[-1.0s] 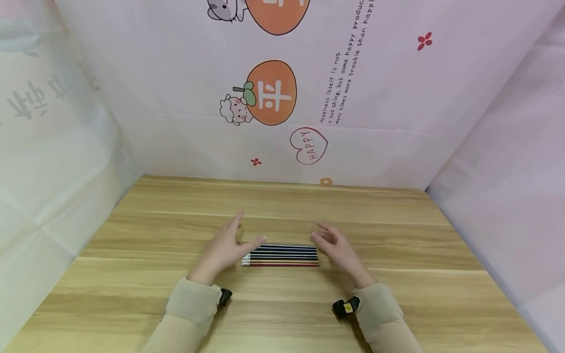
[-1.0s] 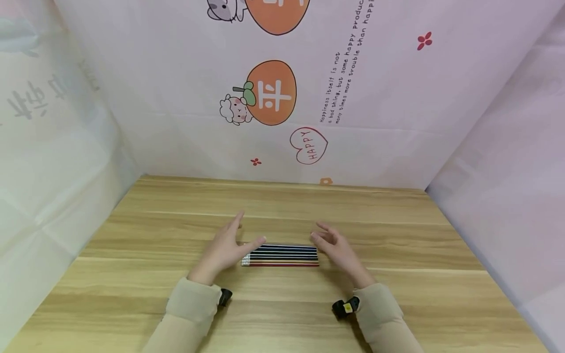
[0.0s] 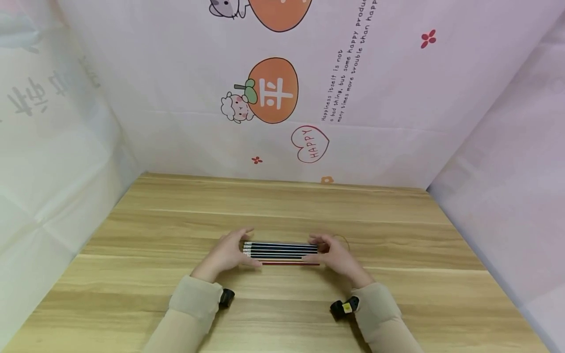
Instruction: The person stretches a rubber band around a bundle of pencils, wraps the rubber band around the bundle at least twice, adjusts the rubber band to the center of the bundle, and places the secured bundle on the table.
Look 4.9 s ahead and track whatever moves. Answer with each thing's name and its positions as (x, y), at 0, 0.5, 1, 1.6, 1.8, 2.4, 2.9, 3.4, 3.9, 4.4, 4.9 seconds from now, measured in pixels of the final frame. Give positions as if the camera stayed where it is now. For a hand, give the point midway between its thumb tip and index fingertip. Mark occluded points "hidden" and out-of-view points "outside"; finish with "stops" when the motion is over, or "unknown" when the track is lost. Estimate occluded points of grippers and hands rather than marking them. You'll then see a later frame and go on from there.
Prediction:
bundle of pencils: (282, 254) (282, 254) (282, 254) (282, 255) (282, 256) (284, 258) (284, 258) (283, 257) (281, 252) (281, 244) (283, 240)
left hand: (264, 245) (262, 253) (262, 255) (263, 256) (264, 258) (265, 264) (264, 264) (264, 265) (260, 260) (266, 245) (270, 239)
right hand: (312, 246) (312, 254) (312, 255) (311, 257) (310, 258) (311, 262) (311, 262) (308, 263) (307, 256) (312, 244) (317, 240)

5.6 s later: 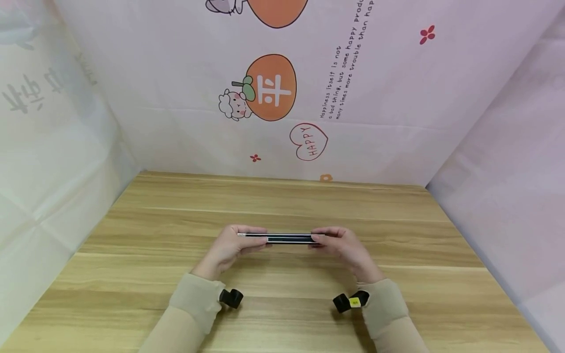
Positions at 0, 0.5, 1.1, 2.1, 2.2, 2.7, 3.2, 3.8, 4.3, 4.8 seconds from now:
tan rubber band: (337, 243) (337, 243) (337, 243) (336, 245) (336, 246) (337, 245) (341, 236) (338, 231) (335, 232) (328, 230)
right hand: (317, 236) (326, 234) (345, 226) (350, 247) (351, 247) (355, 246) (349, 227) (348, 228) (339, 225) (324, 229)

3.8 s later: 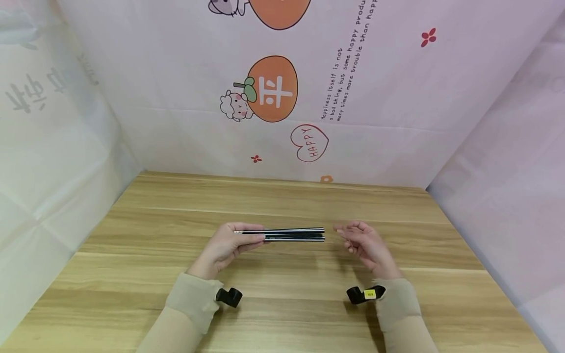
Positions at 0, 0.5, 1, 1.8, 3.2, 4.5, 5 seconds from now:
tan rubber band: (338, 232) (335, 233) (329, 231) (316, 237) (316, 225) (317, 221) (319, 227)
right hand: (348, 229) (339, 226) (324, 230) (310, 239) (327, 216) (323, 217) (318, 225)

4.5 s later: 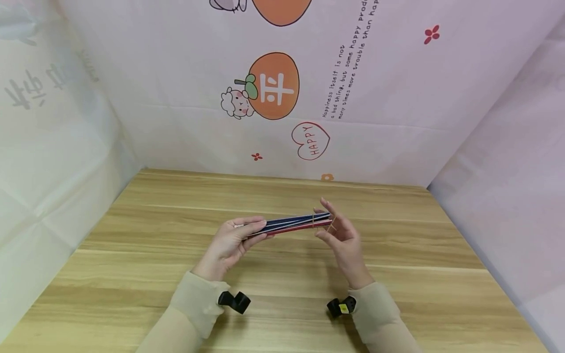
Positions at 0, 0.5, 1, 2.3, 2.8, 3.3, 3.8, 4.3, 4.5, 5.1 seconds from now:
bundle of pencils: (285, 226) (286, 230) (286, 232) (290, 244) (292, 239) (292, 230) (290, 223) (290, 224) (290, 226) (287, 229)
tan rubber band: (319, 220) (321, 225) (321, 229) (319, 245) (323, 241) (322, 226) (320, 218) (321, 220) (321, 223) (316, 227)
left hand: (270, 222) (273, 226) (276, 232) (280, 242) (282, 238) (280, 229) (275, 224) stops
right hand: (325, 216) (320, 224) (319, 227) (317, 231) (319, 223) (326, 218) (338, 212) (334, 213) (330, 217) (321, 230)

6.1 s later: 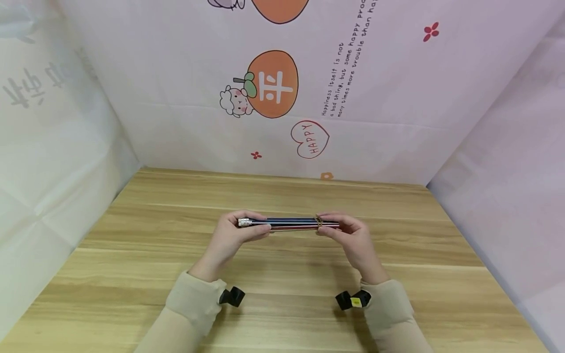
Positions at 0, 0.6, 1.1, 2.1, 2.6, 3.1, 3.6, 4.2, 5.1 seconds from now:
bundle of pencils: (289, 224) (295, 233) (295, 234) (298, 237) (298, 238) (303, 244) (298, 239) (301, 242) (292, 236)
tan rubber band: (319, 223) (316, 233) (316, 234) (310, 238) (308, 239) (305, 239) (303, 239) (300, 242) (291, 236)
left hand: (274, 224) (283, 231) (282, 232) (288, 236) (287, 235) (294, 240) (289, 235) (292, 238) (281, 224)
right hand: (326, 225) (317, 235) (322, 235) (309, 241) (305, 241) (295, 243) (303, 242) (297, 241) (313, 231)

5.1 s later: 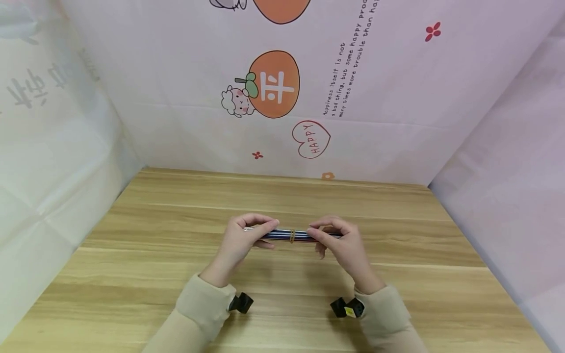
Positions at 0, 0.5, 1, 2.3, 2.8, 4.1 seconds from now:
tan rubber band: (292, 235) (289, 240) (293, 239) (293, 226) (291, 229) (290, 247)
left hand: (283, 223) (281, 220) (276, 216) (276, 225) (277, 224) (268, 241)
right hand: (314, 231) (310, 231) (314, 229) (320, 224) (316, 227) (317, 247)

